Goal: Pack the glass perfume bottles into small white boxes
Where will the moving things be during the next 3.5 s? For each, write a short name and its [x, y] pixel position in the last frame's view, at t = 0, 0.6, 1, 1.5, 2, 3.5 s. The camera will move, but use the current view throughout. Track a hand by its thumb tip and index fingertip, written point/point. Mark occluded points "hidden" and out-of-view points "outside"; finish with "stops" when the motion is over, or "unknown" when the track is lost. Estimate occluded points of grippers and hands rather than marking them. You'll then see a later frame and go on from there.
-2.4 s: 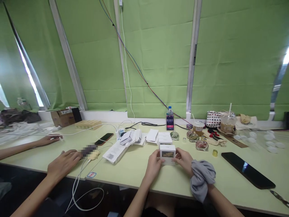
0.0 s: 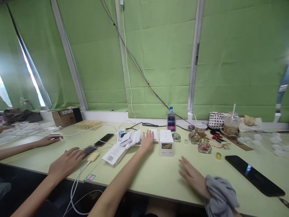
white perfume box with white flower picture: [151, 138] [149, 130] [176, 157] [171, 177] [166, 174] [149, 166]
plain white cardboard insert: [152, 134] [149, 127] [174, 150] [168, 167] [168, 162] [183, 174]
left hand: [155, 138]/[155, 133] [148, 134]/[147, 131] [161, 163]/[167, 154] [153, 170]/[163, 165] [167, 174]/[163, 149] [181, 189]/[177, 160]

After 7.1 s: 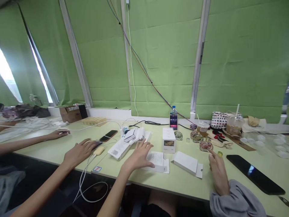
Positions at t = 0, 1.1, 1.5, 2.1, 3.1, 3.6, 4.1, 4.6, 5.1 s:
white perfume box with white flower picture: [154, 162] [164, 153] [165, 154] [166, 153] [167, 152] [168, 151] [168, 151] [171, 151] [172, 149]
left hand: [155, 164]/[155, 148] [154, 143]/[172, 146] [155, 146]/[177, 152] [159, 145]/[175, 148] [156, 143]/[171, 144] [160, 146]/[163, 141] [161, 146]/[163, 141] [161, 146]/[151, 136] [178, 171]/[171, 143]
right hand: [210, 155]/[206, 150] [176, 164]/[175, 147] [172, 168]/[171, 144] [174, 164]/[172, 144] [176, 164]/[174, 142] [181, 159]/[180, 140] [181, 160]/[176, 143] [184, 156]/[184, 138] [186, 155]/[184, 139]

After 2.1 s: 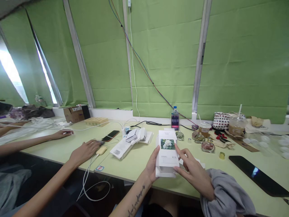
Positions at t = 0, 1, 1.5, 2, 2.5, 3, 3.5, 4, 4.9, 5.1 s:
white perfume box with white flower picture: [168, 153] [168, 152] [170, 151] [170, 151] [173, 151] [174, 149] [173, 147] [172, 148] [174, 148] [174, 148]
left hand: [161, 145]/[176, 148] [158, 143]/[173, 144] [162, 146]/[165, 141] [163, 145]/[165, 141] [163, 146]/[153, 136] [180, 171]/[173, 143] [172, 164]/[170, 140] [169, 170]/[167, 139] [170, 159]/[170, 143] [171, 159]/[171, 143]
right hand: [176, 163]/[174, 143] [178, 164]/[176, 142] [183, 159]/[182, 140] [183, 160]/[178, 143] [186, 156]/[186, 138] [188, 155]/[185, 139] [185, 155]/[182, 140] [182, 160]/[180, 141] [185, 154]/[180, 145] [185, 154]/[181, 145]

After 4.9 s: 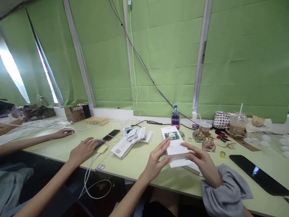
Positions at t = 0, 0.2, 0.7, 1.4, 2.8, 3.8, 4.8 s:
white perfume box with white flower picture: [175, 146] [175, 146] [173, 143] [171, 140] stops
left hand: [171, 158]/[171, 142] [171, 158]/[171, 142] [169, 155]/[168, 141] [170, 157]/[169, 142] [170, 157]/[171, 145] [172, 162]/[171, 147] [171, 159]/[170, 149]
right hand: [185, 153]/[180, 144] [185, 153]/[182, 144] [186, 157]/[182, 139] [185, 152]/[187, 151] [185, 151]/[186, 151] [186, 149]/[188, 151] [184, 151]/[180, 143]

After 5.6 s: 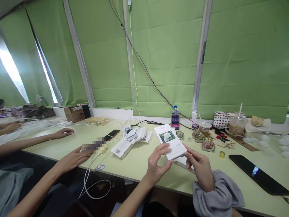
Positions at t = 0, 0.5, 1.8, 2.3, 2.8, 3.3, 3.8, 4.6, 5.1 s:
white perfume box with white flower picture: [170, 142] [171, 142] [173, 154] [177, 158] [174, 161] [173, 161] [173, 163] [162, 153] [163, 153]
plain white cardboard insert: [182, 162] [182, 162] [182, 162] [182, 162] [182, 162] [182, 162] [182, 162] [187, 161] [189, 155]
left hand: [171, 161]/[171, 152] [171, 161]/[170, 151] [174, 159]/[165, 140] [178, 169]/[175, 153] [167, 149]/[165, 154] [168, 156]/[169, 146] [168, 156]/[169, 153] [158, 155]/[157, 142] [162, 162]/[157, 135]
right hand: [185, 152]/[181, 144] [186, 151]/[182, 143] [179, 153]/[174, 158] [185, 148]/[182, 150] [182, 152]/[179, 149] [181, 153]/[182, 157] [180, 153]/[184, 154] [192, 169]/[189, 156] [194, 164]/[190, 150]

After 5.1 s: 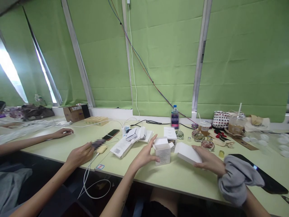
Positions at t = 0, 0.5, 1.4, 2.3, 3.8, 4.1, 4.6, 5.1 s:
plain white cardboard insert: [188, 154] [194, 152] [191, 167] [188, 165] [186, 155] [186, 153] [198, 146] [200, 147]
left hand: [161, 162]/[157, 135] [182, 163]/[179, 153] [194, 183]/[181, 147] [194, 179]/[185, 150] [171, 150]/[185, 152] [172, 151]/[186, 154] [163, 147]/[161, 136] [166, 153]/[160, 135]
right hand: [194, 163]/[190, 150] [205, 151]/[190, 157] [198, 162]/[184, 148] [194, 157]/[182, 148] [193, 162]/[187, 160] [197, 158]/[191, 157] [206, 144]/[203, 142] [207, 143]/[205, 142]

